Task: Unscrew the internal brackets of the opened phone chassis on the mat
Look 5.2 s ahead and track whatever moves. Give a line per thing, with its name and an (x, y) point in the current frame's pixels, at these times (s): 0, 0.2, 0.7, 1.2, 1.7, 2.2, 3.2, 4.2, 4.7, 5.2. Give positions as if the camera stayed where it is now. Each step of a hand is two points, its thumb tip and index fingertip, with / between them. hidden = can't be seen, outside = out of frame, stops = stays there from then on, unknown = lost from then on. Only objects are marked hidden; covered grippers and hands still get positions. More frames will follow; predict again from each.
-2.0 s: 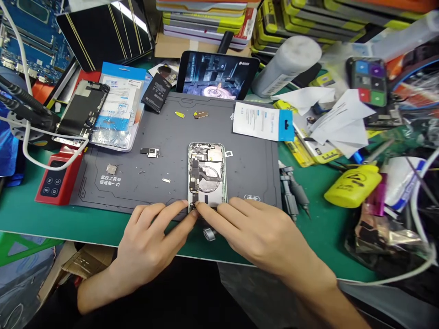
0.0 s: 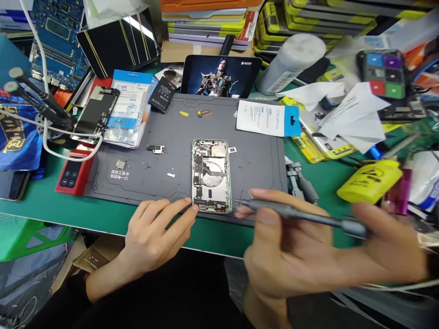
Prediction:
grey precision screwdriver with smooth grip: (298, 215) (221, 201) (206, 199) (227, 210) (226, 209) (200, 205) (236, 214) (260, 233) (260, 227) (260, 228)
left hand: (184, 216)/(196, 210) (185, 217)/(192, 207) (184, 216)/(192, 208) (170, 208)/(169, 190) (163, 202)/(168, 199) (155, 184)/(159, 181) (149, 196)/(157, 206) (191, 218)/(201, 212) (193, 221)/(203, 217) (194, 223)/(204, 217)
right hand: (249, 213)/(368, 197) (201, 203)/(222, 199) (197, 203)/(208, 191) (219, 214)/(260, 184) (212, 212)/(258, 185) (191, 211)/(195, 205) (218, 215)/(283, 197) (231, 232)/(313, 221) (239, 230)/(316, 207) (241, 229)/(322, 210)

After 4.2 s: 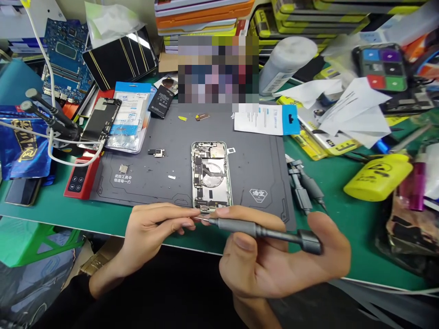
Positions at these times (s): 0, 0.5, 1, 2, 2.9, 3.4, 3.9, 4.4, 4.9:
grey precision screwdriver with smooth grip: (257, 230) (256, 225) (256, 225) (258, 222) (258, 221) (257, 222) (263, 225) (236, 215) (229, 213)
left hand: (192, 218)/(201, 212) (194, 221)/(203, 217) (194, 223)/(204, 217) (196, 228)/(208, 219) (199, 232)/(208, 219) (200, 233)/(209, 220) (174, 206)/(188, 199) (184, 206)/(195, 203) (190, 207)/(199, 204)
right hand: (230, 231)/(306, 216) (237, 228)/(307, 202) (239, 227)/(312, 205) (240, 226)/(303, 194) (239, 225)/(299, 194) (239, 225)/(296, 195) (224, 216)/(267, 204) (212, 215)/(257, 206) (210, 210)/(242, 204)

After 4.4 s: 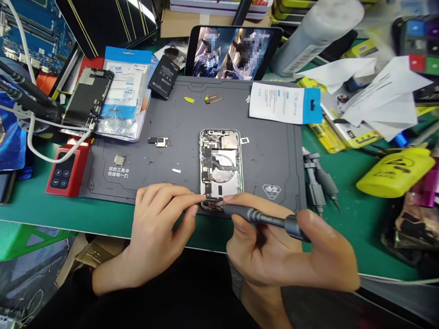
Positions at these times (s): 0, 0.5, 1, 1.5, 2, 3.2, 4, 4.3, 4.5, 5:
grey precision screwdriver with smooth grip: (257, 218) (248, 216) (247, 224) (243, 217) (237, 211) (252, 185) stops
dark metal precision screwdriver with fluted grip: (316, 190) (316, 190) (316, 190) (316, 190) (316, 190) (316, 190) (361, 187) (378, 189) (384, 196) (348, 216)
left hand: (191, 204)/(203, 201) (196, 205)/(207, 201) (186, 206)/(199, 197) (156, 184)/(162, 180) (161, 190)/(167, 191) (189, 199)/(185, 213) (193, 202)/(200, 204) (191, 202)/(200, 206) (189, 202)/(193, 211) (194, 203)/(193, 207)
right hand: (224, 215)/(311, 217) (221, 209)/(293, 217) (242, 224)/(299, 227) (246, 226)/(283, 213) (240, 214)/(248, 206) (397, 172)/(369, 160) (343, 187)/(367, 183) (382, 187)/(409, 189) (407, 193)/outside (299, 212)/outside

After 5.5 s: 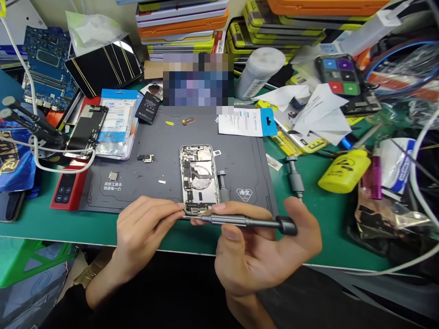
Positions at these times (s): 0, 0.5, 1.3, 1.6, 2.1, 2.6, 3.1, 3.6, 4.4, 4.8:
dark metal precision screwdriver with fluted grip: (241, 221) (240, 219) (241, 216) (248, 221) (246, 224) (242, 222) (234, 235) (235, 227) (234, 225) (249, 227)
left hand: (178, 213)/(182, 210) (180, 217)/(187, 214) (184, 217)/(186, 216) (185, 219)/(184, 216) (185, 218)/(184, 217) (183, 216)/(184, 215) (179, 214)/(183, 211) (183, 215)/(186, 212) (185, 217)/(187, 212) (184, 213)/(187, 202)
right hand: (216, 222)/(297, 206) (215, 220)/(282, 199) (222, 217)/(284, 193) (224, 221)/(296, 201) (221, 225)/(298, 209) (216, 222)/(287, 207) (206, 226)/(271, 231) (214, 222)/(277, 216) (211, 222)/(270, 208) (220, 222)/(304, 218)

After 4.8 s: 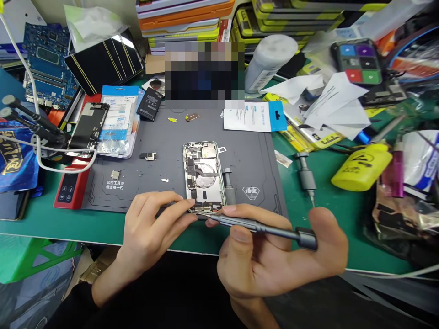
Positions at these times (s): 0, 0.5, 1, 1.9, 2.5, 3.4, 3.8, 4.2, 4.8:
dark metal precision screwdriver with fluted grip: (256, 227) (255, 221) (258, 220) (274, 216) (240, 204) (233, 203) (221, 204) stops
right hand: (225, 222)/(318, 219) (228, 220)/(316, 204) (230, 219)/(319, 206) (230, 210)/(317, 210) (218, 206)/(269, 190) (217, 203)/(253, 181) (215, 211)/(240, 197) (226, 213)/(240, 193) (229, 211)/(236, 193)

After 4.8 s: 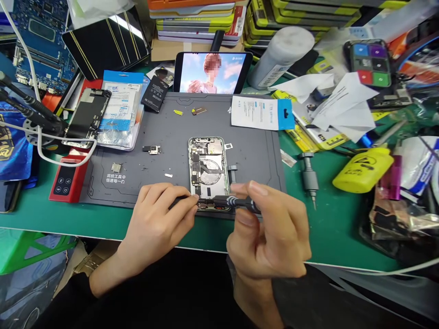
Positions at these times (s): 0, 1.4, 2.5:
dark metal precision screwdriver with fluted grip: (235, 202) (249, 216) (230, 209)
left hand: (192, 204)/(196, 203) (184, 208)/(195, 208) (191, 223)/(194, 210)
right hand: (239, 208)/(254, 191) (229, 213)/(305, 198) (218, 214)/(266, 189)

